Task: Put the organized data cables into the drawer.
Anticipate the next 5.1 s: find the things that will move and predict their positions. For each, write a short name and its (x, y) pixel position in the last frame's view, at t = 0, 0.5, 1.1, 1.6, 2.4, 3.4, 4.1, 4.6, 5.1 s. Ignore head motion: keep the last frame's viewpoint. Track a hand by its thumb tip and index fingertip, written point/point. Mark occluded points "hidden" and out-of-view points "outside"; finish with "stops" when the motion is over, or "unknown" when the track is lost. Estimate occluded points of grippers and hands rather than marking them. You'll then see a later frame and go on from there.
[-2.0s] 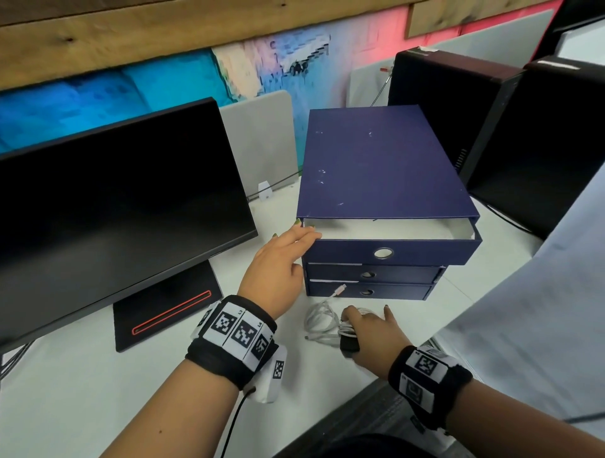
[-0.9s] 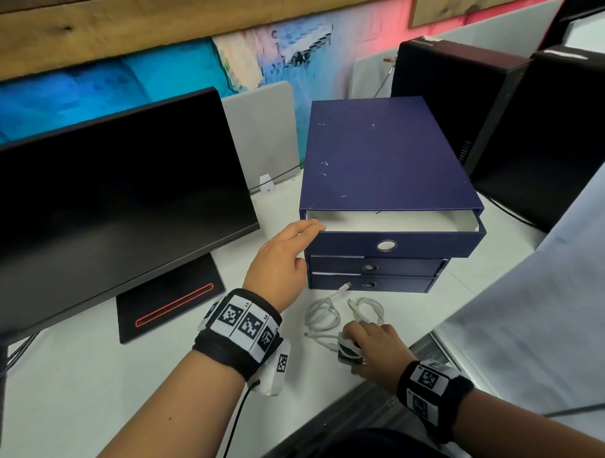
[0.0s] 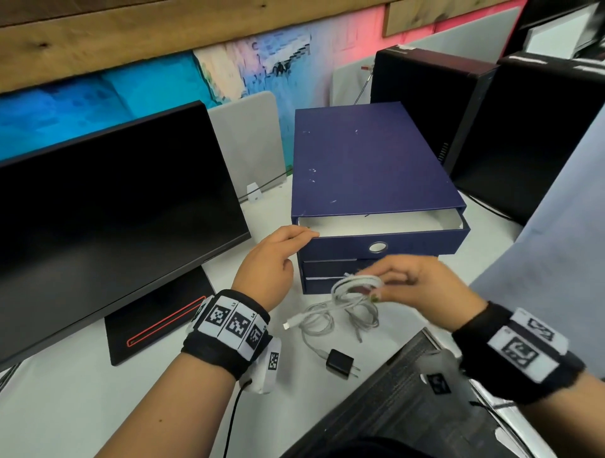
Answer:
navy blue top drawer: (380, 237) (381, 254) (381, 261) (379, 262) (382, 240) stops
large coiled white cable: (352, 293) (407, 228) (404, 254) (411, 240) (423, 223) (423, 223) (423, 223) (423, 223) hidden
white cable with black charger: (320, 332) (320, 332) (320, 332) (320, 332) (320, 332) (319, 335) (291, 319) (291, 301) (280, 289)
small coiled white cable: (364, 318) (364, 318) (364, 318) (364, 318) hidden (365, 324) (348, 307) (340, 305) (372, 230)
left hand: (279, 258)/(316, 231) (311, 261)/(324, 259) (312, 272)/(324, 270) (312, 272)/(324, 270) (313, 239)/(321, 240) (302, 346)/(305, 326) (282, 321)/(279, 322) (280, 307)/(280, 310) (272, 281)/(270, 288)
right hand: (368, 297)/(358, 279) (410, 237)/(407, 225) (414, 252)/(408, 256) (416, 237)/(415, 240) (356, 316)/(344, 312) (375, 331)/(369, 326) (352, 313)/(349, 313) (343, 311)/(336, 309) (388, 242)/(379, 233)

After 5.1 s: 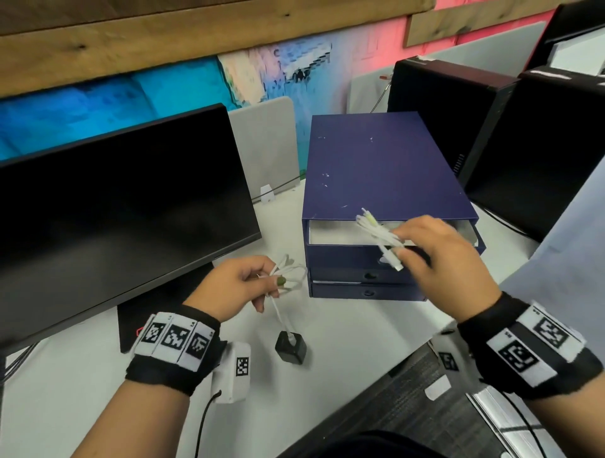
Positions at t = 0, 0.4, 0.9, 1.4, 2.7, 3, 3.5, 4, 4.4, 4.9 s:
navy blue top drawer: (378, 247) (385, 256) (392, 277) (393, 280) (393, 280) (393, 280) (393, 280) (393, 280) (393, 278) (384, 247)
white cable with black charger: (286, 288) (289, 213) (387, 128) (351, 246) (363, 261) (368, 263) (376, 258) (368, 261) stops
small coiled white cable: (381, 236) (392, 239) (409, 256) (397, 259) (396, 256) (393, 258) (399, 260) (399, 264) stops
left hand: (279, 280)/(277, 287) (284, 225)/(280, 224) (369, 158)/(346, 156) (340, 263)/(338, 262) (363, 266)/(348, 254) (374, 265)/(345, 261) (361, 241)/(368, 232) (345, 231)/(356, 221) (329, 212)/(333, 201) (356, 235)/(338, 210)
right hand: (396, 249)/(388, 240) (409, 243)/(398, 237) (421, 260)/(416, 256) (400, 267)/(403, 255) (410, 263)/(406, 266) (397, 269)/(403, 278) (390, 264)/(410, 292) (392, 267)/(400, 273) (408, 294)/(387, 272) (400, 249)/(396, 198)

